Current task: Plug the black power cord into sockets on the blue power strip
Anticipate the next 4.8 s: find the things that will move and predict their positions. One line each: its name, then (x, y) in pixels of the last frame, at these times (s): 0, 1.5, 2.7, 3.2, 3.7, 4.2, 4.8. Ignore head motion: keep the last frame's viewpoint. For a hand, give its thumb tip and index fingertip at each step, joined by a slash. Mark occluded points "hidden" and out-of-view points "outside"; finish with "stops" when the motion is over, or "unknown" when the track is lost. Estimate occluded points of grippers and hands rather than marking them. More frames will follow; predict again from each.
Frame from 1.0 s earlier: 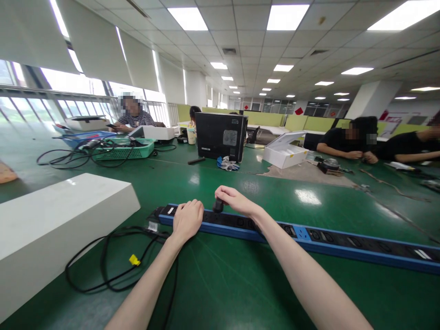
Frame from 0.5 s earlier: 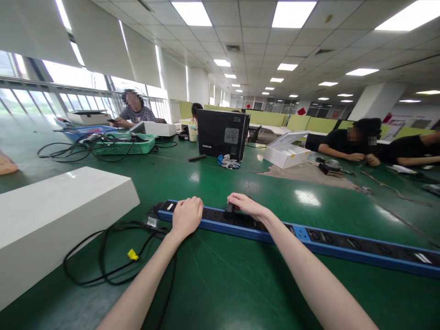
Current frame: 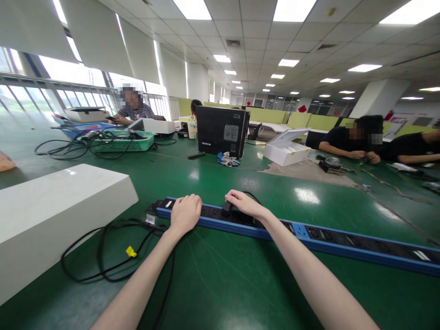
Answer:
black power cord with plug: (228, 208) (230, 204) (232, 200) (230, 205) (231, 203) (268, 184) (311, 197)
left hand: (200, 201)/(200, 206) (201, 201)/(202, 206) (229, 227)/(224, 210) stops
right hand: (227, 196)/(228, 202) (224, 205)/(226, 206) (223, 204)/(227, 206) (225, 214)/(227, 206) (226, 213)/(228, 205) (268, 181)/(269, 179) (315, 209)/(307, 196)

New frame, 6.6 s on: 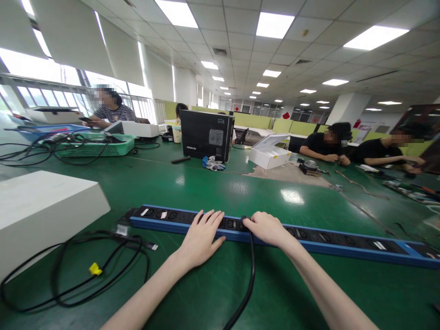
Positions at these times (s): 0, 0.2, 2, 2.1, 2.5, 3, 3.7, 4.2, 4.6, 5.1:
black power cord with plug: (245, 222) (246, 222) hidden (243, 223) (242, 225) (243, 226) (244, 225) (263, 200) (299, 198) (311, 200)

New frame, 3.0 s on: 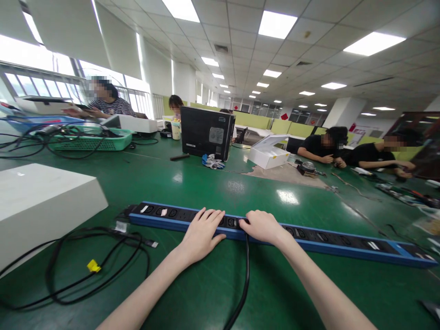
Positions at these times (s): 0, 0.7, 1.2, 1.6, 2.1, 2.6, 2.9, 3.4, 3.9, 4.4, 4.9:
black power cord with plug: (245, 225) (246, 223) (266, 199) (302, 198) (313, 201) (294, 228) (288, 227) (287, 231) (286, 232) (286, 231) (290, 231)
right hand: (242, 219)/(250, 224) (246, 218)/(251, 227) (270, 196)/(271, 207) (314, 202)/(305, 200) (321, 199)/(318, 198) (294, 224)/(296, 222) (290, 224)/(292, 224) (284, 225)/(286, 224) (283, 225)/(283, 223) (283, 225)/(283, 223) (286, 224)/(287, 224)

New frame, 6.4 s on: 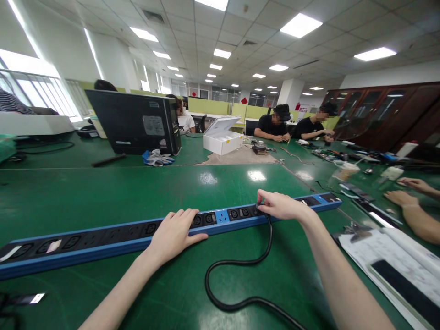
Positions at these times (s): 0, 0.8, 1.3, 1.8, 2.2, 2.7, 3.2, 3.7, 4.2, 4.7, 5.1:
black power cord with plug: (262, 208) (259, 209) (258, 208) (259, 210) (261, 209) (262, 211) (262, 214) (261, 208) (277, 188) (275, 189) (271, 200)
left hand: (206, 234)/(200, 213) (206, 235)/(200, 214) (206, 234)/(200, 213) (206, 234)/(201, 213) (222, 234)/(216, 206) (251, 222)/(240, 207) (251, 222)/(240, 206) (251, 222)/(240, 207) (249, 222)/(240, 206) (281, 221)/(280, 215) (240, 193)/(245, 198)
right hand: (261, 208)/(261, 204) (256, 208)/(257, 205) (255, 209)/(256, 206) (255, 209)/(256, 206) (256, 210)/(257, 206) (270, 195)/(271, 198) (256, 210)/(261, 206) (257, 208)/(258, 204) (281, 186)/(272, 183) (273, 186)/(268, 186) (273, 202)/(270, 203)

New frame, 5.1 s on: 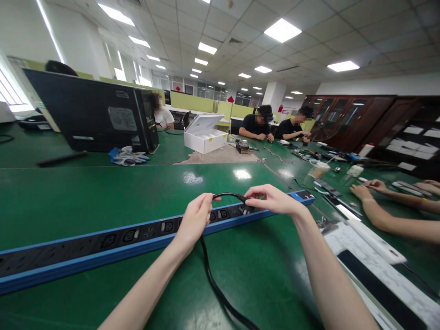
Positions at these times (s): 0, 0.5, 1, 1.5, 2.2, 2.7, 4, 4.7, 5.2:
black power cord with plug: (247, 201) (265, 199) (255, 198) (254, 198) (254, 199) (253, 199) (252, 198) (252, 196) (260, 193)
left hand: (214, 195)/(220, 199) (211, 213)/(211, 209) (213, 215)/(212, 210) (213, 215)/(213, 210) (213, 215)/(212, 211) (213, 215)/(211, 211) (220, 225)/(212, 210) stops
right hand: (248, 203)/(246, 204) (263, 191)/(269, 195) (253, 194)/(261, 199) (251, 194)/(260, 197) (252, 200)/(256, 202) (250, 201)/(257, 203) (249, 200)/(256, 203) (249, 196)/(256, 201) (256, 188)/(260, 193)

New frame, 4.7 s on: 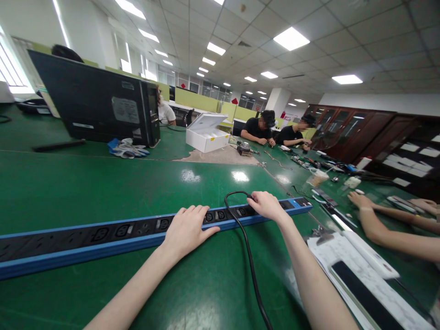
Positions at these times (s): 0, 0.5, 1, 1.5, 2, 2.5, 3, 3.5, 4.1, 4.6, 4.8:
black power cord with plug: (251, 199) (260, 196) (277, 199) (273, 203) stops
right hand: (249, 198)/(255, 204) (256, 192)/(259, 196) (273, 195)/(274, 202) (270, 196)/(280, 204) (277, 205)/(276, 199) (276, 206)/(275, 202) (273, 208)/(275, 204) (273, 208)/(273, 204) (272, 207)/(271, 204) (272, 209)/(273, 206) (270, 205)/(274, 206)

